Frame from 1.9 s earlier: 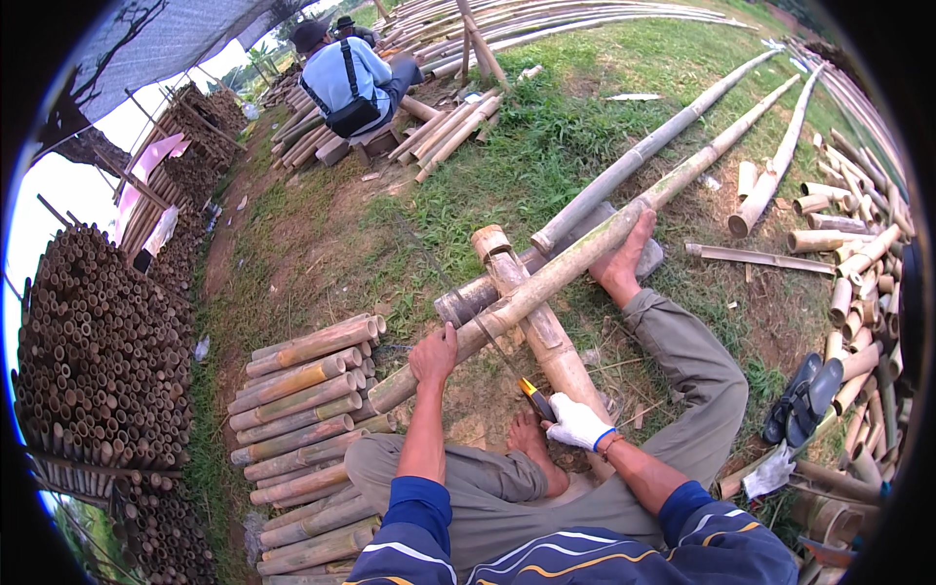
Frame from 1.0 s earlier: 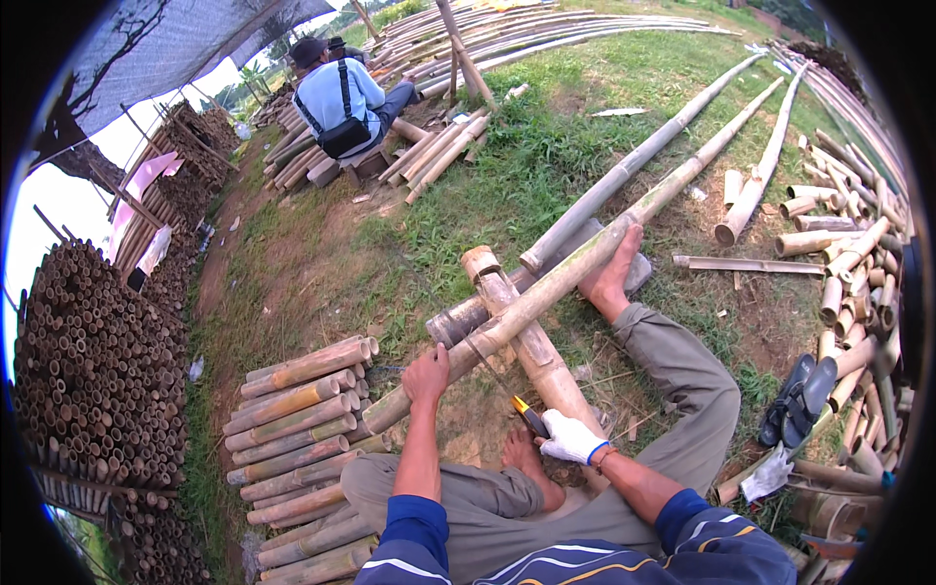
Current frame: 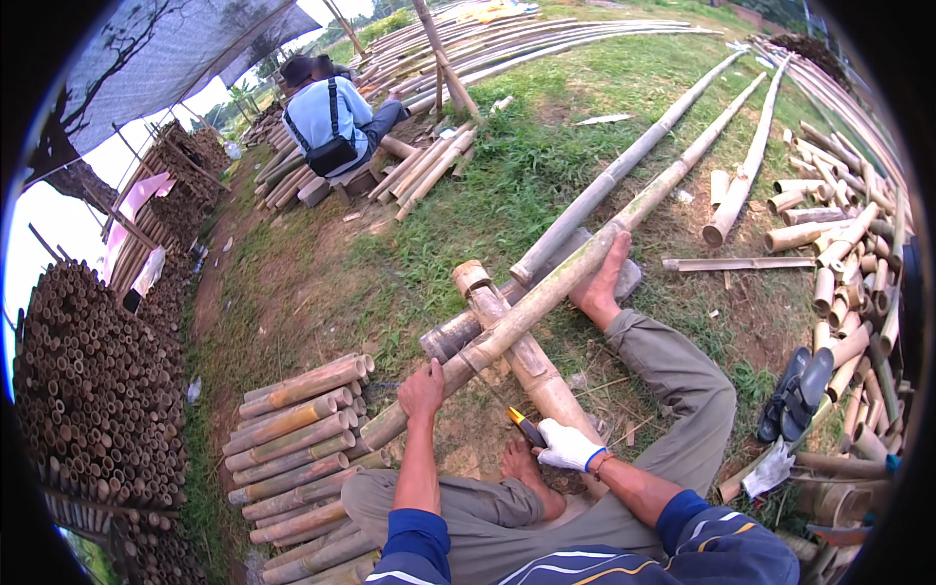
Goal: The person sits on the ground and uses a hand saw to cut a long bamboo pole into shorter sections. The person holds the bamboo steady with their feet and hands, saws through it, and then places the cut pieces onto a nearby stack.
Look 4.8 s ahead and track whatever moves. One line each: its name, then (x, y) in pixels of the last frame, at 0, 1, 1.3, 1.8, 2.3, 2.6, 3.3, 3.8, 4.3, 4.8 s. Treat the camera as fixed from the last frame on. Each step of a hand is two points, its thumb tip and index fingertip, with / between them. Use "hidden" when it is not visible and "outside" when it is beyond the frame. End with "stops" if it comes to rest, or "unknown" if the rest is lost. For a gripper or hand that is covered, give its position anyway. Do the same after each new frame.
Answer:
hand saw with black and yellow handle: (499, 399) (497, 398) (497, 398) (497, 397) (496, 397) (497, 396) (497, 397) (494, 394) (493, 394) (469, 356)
long greenish-tan bamboo pole: (560, 282) (560, 282) (560, 282) (561, 282) (561, 281) (561, 281) (560, 281) (560, 282) (555, 285) (542, 297)

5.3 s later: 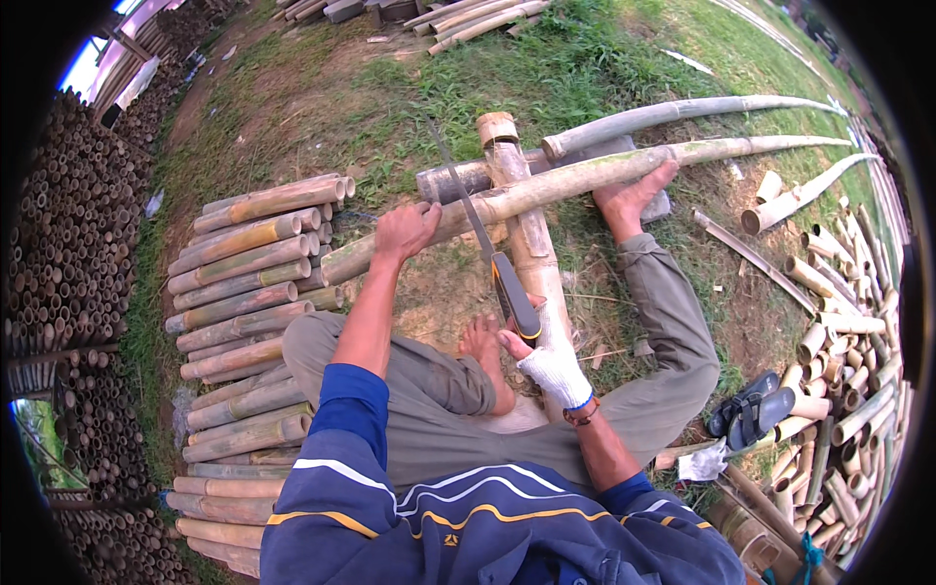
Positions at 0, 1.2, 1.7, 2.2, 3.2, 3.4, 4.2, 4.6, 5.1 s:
hand saw with black and yellow handle: (480, 231) (510, 312) (484, 234) (479, 228) (504, 294) (467, 200) (475, 228) (475, 217) (502, 299)
left hand: (442, 209)/(429, 211) (433, 252)/(425, 219) (437, 246)/(423, 216) (439, 247)/(426, 219) (435, 248)/(424, 222) (441, 247)/(428, 220) (438, 243)/(426, 216) (438, 246)/(424, 215) (452, 247)/(440, 218)
right hand: (500, 332)/(514, 305) (529, 412)/(545, 368) (513, 319)/(522, 274) (509, 306)/(517, 264) (520, 389)/(540, 344) (484, 269)/(495, 230) (493, 313)/(511, 268) (498, 294)/(509, 257) (538, 390)/(550, 346)

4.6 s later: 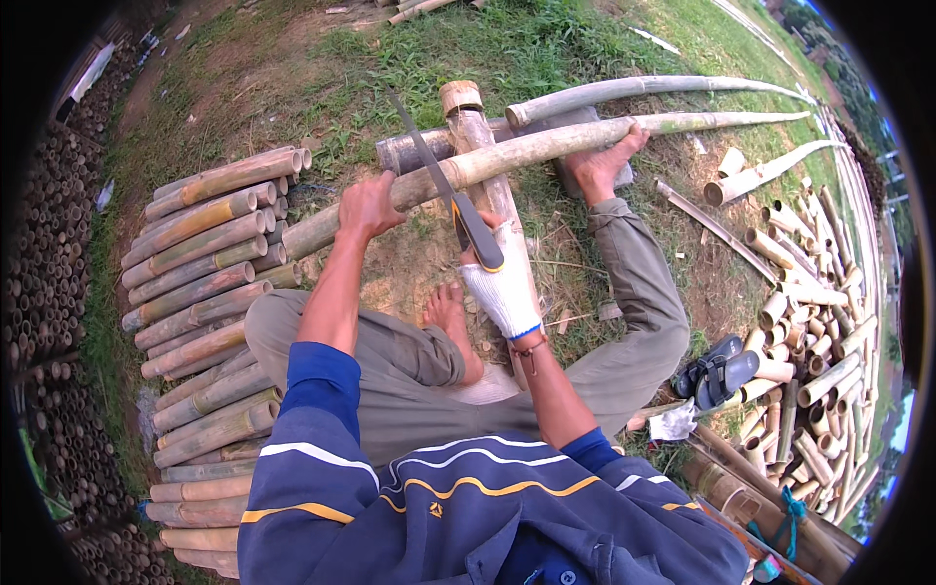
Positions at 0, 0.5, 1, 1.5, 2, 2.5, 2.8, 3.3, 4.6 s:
hand saw with black and yellow handle: (443, 184) (472, 266) (488, 294) (456, 242) (432, 180) (436, 165) (495, 310) (471, 235) (466, 272)
long greenish-tan bamboo pole: (546, 145) (534, 145) (540, 146) (528, 145) (538, 144) (546, 148) (531, 144) (547, 148) (595, 140)
left hand: (399, 216)/(384, 186) (413, 217)/(400, 188) (397, 219)/(385, 189) (399, 219)/(387, 185) (399, 216)/(389, 181) (404, 215)/(393, 181) (395, 218)/(386, 186) (407, 216)/(402, 177) (388, 219)/(383, 188)
right hand: (468, 261)/(478, 223) (514, 356)/(524, 312) (522, 394)/(529, 349) (490, 331)/(499, 289) (463, 253)/(471, 216) (457, 229)/(465, 195) (526, 389)/(531, 349) (498, 326)/(505, 284) (468, 334)/(483, 290)

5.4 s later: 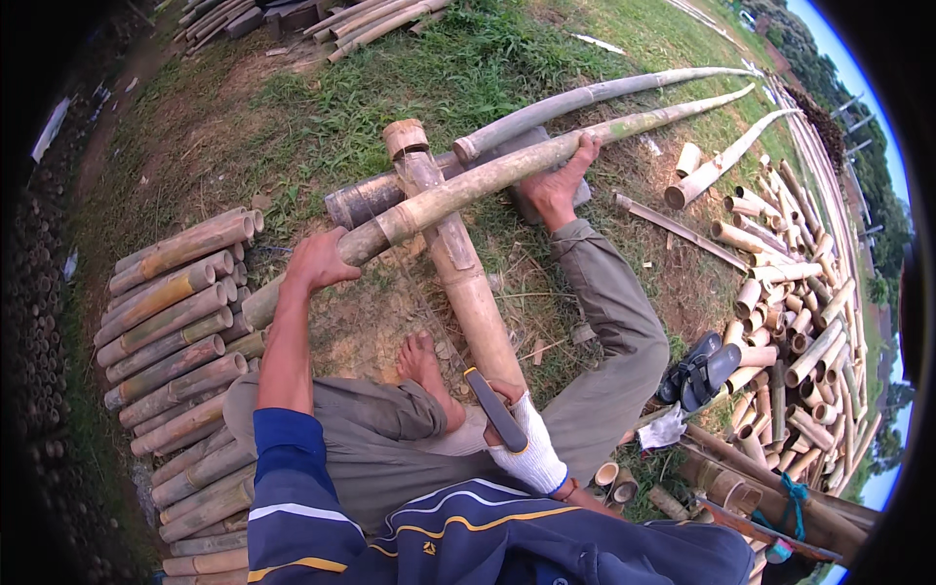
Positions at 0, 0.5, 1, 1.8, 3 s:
hand saw with black and yellow handle: (446, 333) (448, 331) (407, 281) (455, 346) (458, 353)
right hand: (482, 421)/(487, 377) (498, 412)/(498, 373) (456, 360)/(457, 321) (504, 434)/(504, 392) (502, 431)/(501, 391)

